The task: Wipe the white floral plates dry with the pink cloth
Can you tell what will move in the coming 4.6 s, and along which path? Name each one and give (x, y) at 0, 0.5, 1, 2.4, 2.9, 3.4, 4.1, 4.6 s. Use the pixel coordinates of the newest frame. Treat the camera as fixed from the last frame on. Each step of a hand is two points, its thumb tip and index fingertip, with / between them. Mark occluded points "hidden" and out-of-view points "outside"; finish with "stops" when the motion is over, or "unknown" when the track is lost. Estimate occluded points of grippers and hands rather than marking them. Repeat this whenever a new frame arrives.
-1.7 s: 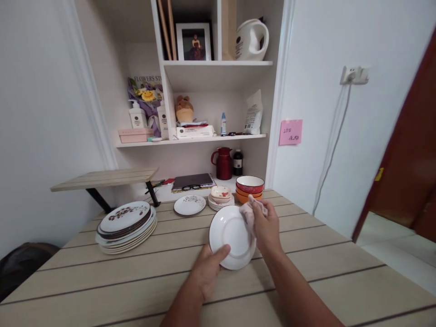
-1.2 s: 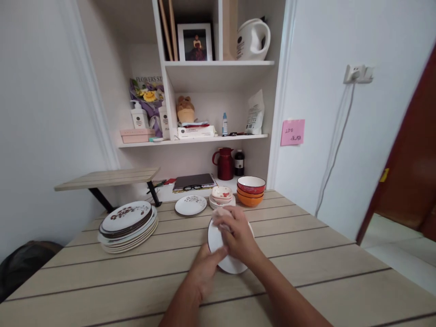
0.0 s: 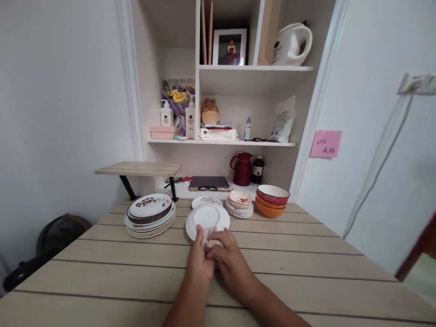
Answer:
white floral plate: (208, 223) (186, 218) (236, 220) (248, 232) (267, 227) (252, 235) (236, 242) (236, 242)
pink cloth: (212, 240) (233, 247) (233, 247) (233, 247) (233, 247) (235, 244) (254, 240) (251, 238)
left hand: (203, 225)/(215, 226) (190, 220)/(187, 215) (235, 240)/(234, 226) (230, 254)/(236, 222) (203, 228)/(192, 222) (225, 241)/(215, 224) (242, 257)/(235, 227) (238, 255)/(235, 230)
right hand: (216, 255)/(206, 258) (248, 222)/(234, 227) (256, 218)/(240, 215) (255, 229)/(251, 222) (273, 230)/(274, 223) (259, 232)/(258, 228) (248, 226)/(239, 231) (248, 226)/(239, 231)

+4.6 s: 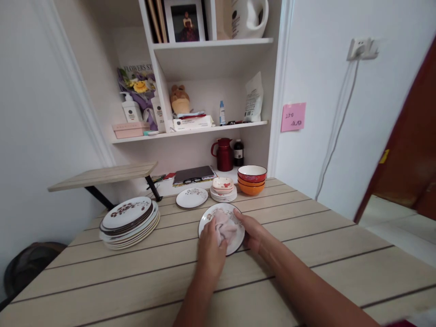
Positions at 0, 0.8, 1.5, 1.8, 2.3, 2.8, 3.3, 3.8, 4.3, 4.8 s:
white floral plate: (222, 229) (217, 232) (211, 250) (224, 221) (219, 228) (228, 215) (216, 233) (224, 221) (215, 231) (214, 235)
pink cloth: (224, 226) (208, 223) (200, 221) (216, 227) (203, 223) (225, 216) (231, 232) (228, 225) (204, 220) (227, 232)
left hand: (225, 241)/(219, 218) (207, 233)/(212, 219) (203, 228)/(208, 213) (229, 236)/(225, 220) (205, 226)/(204, 211) (219, 230)/(218, 210) (224, 237)/(236, 226) (219, 236)/(227, 224) (203, 231)/(205, 217) (223, 235)/(232, 224)
right hand: (231, 210)/(224, 217) (227, 213)/(219, 219) (219, 219)/(210, 226) (236, 205)/(225, 211) (229, 209)/(219, 216) (241, 201)/(231, 203) (227, 210)/(218, 219) (236, 206)/(225, 212) (226, 214)/(217, 219) (225, 214)/(217, 220)

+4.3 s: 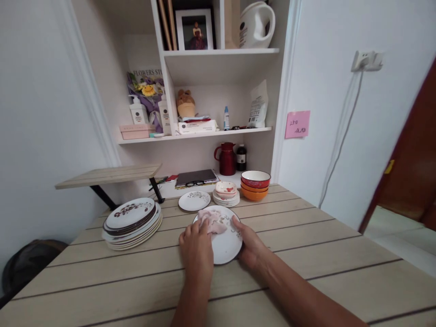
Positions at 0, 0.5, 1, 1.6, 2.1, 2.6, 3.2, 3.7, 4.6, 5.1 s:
white floral plate: (218, 235) (217, 239) (222, 229) (221, 233) (212, 249) (228, 224) (220, 233) (211, 252) (215, 246) (227, 230)
pink cloth: (213, 223) (235, 236) (227, 228) (217, 224) (227, 231) (237, 238) (213, 224) (216, 224) (218, 223) (221, 217)
left hand: (207, 235)/(208, 220) (226, 240)/(236, 229) (216, 238)/(222, 226) (207, 237)/(209, 222) (215, 236)/(221, 216) (225, 246)/(230, 231) (203, 234)/(206, 219) (208, 233)/(211, 214) (208, 233)/(211, 214) (215, 224)/(204, 204)
right hand: (230, 218)/(221, 223) (229, 218)/(220, 224) (235, 216)/(225, 219) (232, 217)/(224, 221) (223, 220)/(212, 225) (239, 213)/(229, 217) (232, 215)/(221, 220) (222, 220)/(211, 229) (225, 218)/(214, 226) (238, 208)/(223, 214)

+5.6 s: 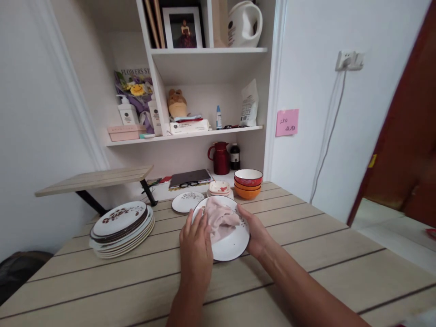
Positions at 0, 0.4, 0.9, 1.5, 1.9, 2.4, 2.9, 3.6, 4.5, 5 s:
white floral plate: (221, 229) (228, 217) (218, 233) (221, 228) (211, 240) (208, 250) (220, 226) (218, 229) (213, 237) (212, 236)
pink cloth: (221, 220) (226, 220) (223, 236) (223, 235) (208, 228) (221, 234) (229, 238) (225, 237) (225, 237) (209, 238)
left hand: (206, 228)/(209, 213) (211, 229)/(215, 232) (220, 247)/(231, 226) (219, 243)/(223, 230) (204, 237)/(204, 227) (213, 238)/(217, 223) (222, 246)/(227, 234) (217, 245)/(222, 234) (218, 246)/(224, 232) (204, 243)/(204, 239)
right hand: (233, 205)/(219, 211) (242, 202)/(227, 204) (229, 210)/(220, 217) (232, 208)/(221, 214) (222, 215)/(211, 225) (218, 217)/(208, 228) (232, 210)/(220, 217) (229, 211)/(218, 218) (224, 214)/(212, 224) (225, 214)/(215, 222)

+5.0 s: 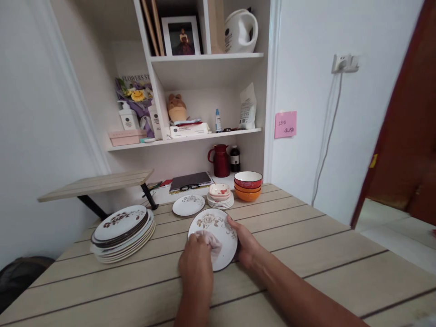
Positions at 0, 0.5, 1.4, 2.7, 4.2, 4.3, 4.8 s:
white floral plate: (213, 240) (203, 265) (211, 237) (214, 239) (212, 243) (210, 245) (215, 240)
pink cloth: (209, 242) (202, 228) (208, 237) (205, 240) (213, 239) (220, 244) (206, 235)
left hand: (205, 247)/(204, 242) (198, 234)/(198, 223) (203, 242)/(204, 232) (198, 242)/(201, 233) (211, 243)/(216, 236) (217, 246)/(223, 239) (201, 240)/(205, 235)
right hand: (225, 217)/(215, 225) (213, 226)/(201, 236) (225, 219)/(212, 223) stops

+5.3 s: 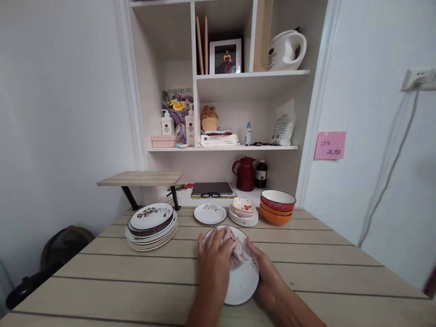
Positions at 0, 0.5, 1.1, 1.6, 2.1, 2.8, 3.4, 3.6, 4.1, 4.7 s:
white floral plate: (230, 265) (233, 255) (236, 249) (230, 259) (228, 259) (234, 250) (244, 243) (239, 251) (230, 257) (227, 259)
pink cloth: (234, 248) (251, 266) (252, 262) (246, 258) (252, 272) (237, 249) (243, 243) (248, 253) (221, 238) (238, 247)
left hand: (227, 250)/(235, 243) (244, 264)/(253, 258) (248, 264)/(253, 262) (237, 257)/(246, 254) (249, 264)/(258, 262) (237, 255)/(239, 240) (230, 255)/(237, 232) (237, 269)/(247, 248) (218, 247)/(218, 237) (229, 249)/(233, 239)
right hand: (243, 239)/(229, 242) (248, 236)/(236, 242) (249, 237)/(240, 243) (243, 238)/(233, 242) (243, 238)/(233, 248) (250, 235)/(237, 234) (259, 231)/(244, 229) (252, 234)/(239, 237) (244, 236)/(232, 241) (242, 236)/(228, 241)

